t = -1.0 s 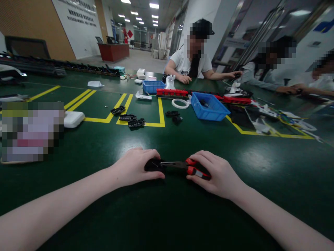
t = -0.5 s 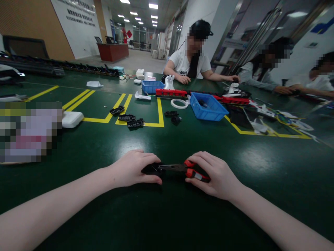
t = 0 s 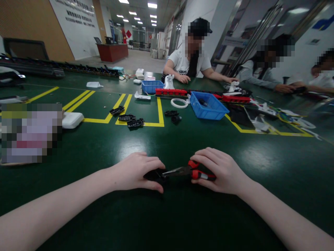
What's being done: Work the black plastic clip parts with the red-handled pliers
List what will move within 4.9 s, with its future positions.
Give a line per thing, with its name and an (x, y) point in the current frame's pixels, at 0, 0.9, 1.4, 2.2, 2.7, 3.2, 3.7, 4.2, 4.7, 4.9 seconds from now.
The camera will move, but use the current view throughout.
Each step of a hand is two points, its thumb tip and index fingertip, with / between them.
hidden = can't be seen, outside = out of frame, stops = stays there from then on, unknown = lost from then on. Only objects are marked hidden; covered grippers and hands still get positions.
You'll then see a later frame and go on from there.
red-handled needle-nose pliers: (190, 170) (192, 160) (191, 160) (192, 163) (190, 168) (189, 169) (189, 168) (190, 170) stops
left hand: (163, 192)/(163, 172) (165, 177)/(171, 135) unknown
right hand: (191, 178)/(191, 160) (192, 168)/(192, 151) (191, 167)/(191, 152) (192, 171)/(191, 155) (191, 175)/(190, 158) (191, 176)/(189, 160) (189, 176)/(190, 162) stops

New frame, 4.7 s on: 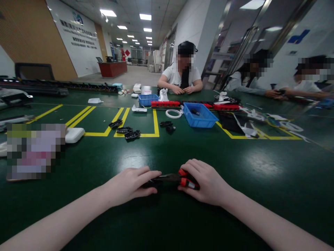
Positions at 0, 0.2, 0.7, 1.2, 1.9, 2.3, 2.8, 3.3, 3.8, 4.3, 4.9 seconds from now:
left hand: (153, 189)/(161, 175) (154, 188)/(160, 167) (156, 190)/(153, 177) (157, 192)/(153, 180) (155, 193)/(154, 181) (156, 190)/(152, 179) (157, 191)/(151, 182) stops

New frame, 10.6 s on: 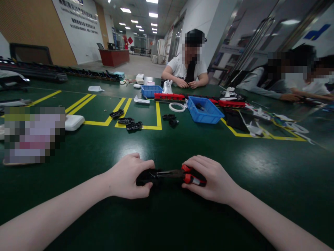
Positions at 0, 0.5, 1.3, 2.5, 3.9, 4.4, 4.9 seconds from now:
left hand: (150, 184)/(151, 177) (153, 184)/(153, 175) (154, 183)/(155, 173) (158, 187)/(153, 176) (157, 184)/(152, 175) stops

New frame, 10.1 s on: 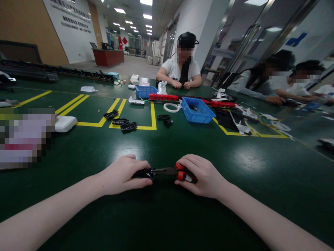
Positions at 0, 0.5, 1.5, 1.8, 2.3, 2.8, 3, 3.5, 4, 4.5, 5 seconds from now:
red-handled needle-nose pliers: (177, 172) (178, 171) (179, 164) (180, 164) (180, 163) (177, 156) (176, 155) (175, 163) (170, 171) stops
black plastic clip part: (143, 175) (144, 173) (142, 166) (140, 161) (138, 156) (141, 163) (140, 162) (141, 170) stops
left hand: (151, 180)/(149, 174) (152, 183)/(148, 171) (143, 170)/(153, 153) (135, 160)/(150, 147) (139, 165)/(148, 142) (146, 176)/(149, 144) (148, 174)/(151, 146) (146, 184)/(151, 154) (146, 186)/(157, 155) (146, 186)/(157, 155) (146, 188)/(154, 153)
right hand: (175, 181)/(176, 166) (176, 178)/(176, 167) (180, 172)/(177, 156) (184, 167)/(179, 149) (192, 174)/(183, 147) (186, 163)/(181, 148) (186, 161)/(181, 148) (181, 168)/(179, 154) (176, 176)/(173, 156) (174, 174)/(171, 160) (174, 174)/(172, 160)

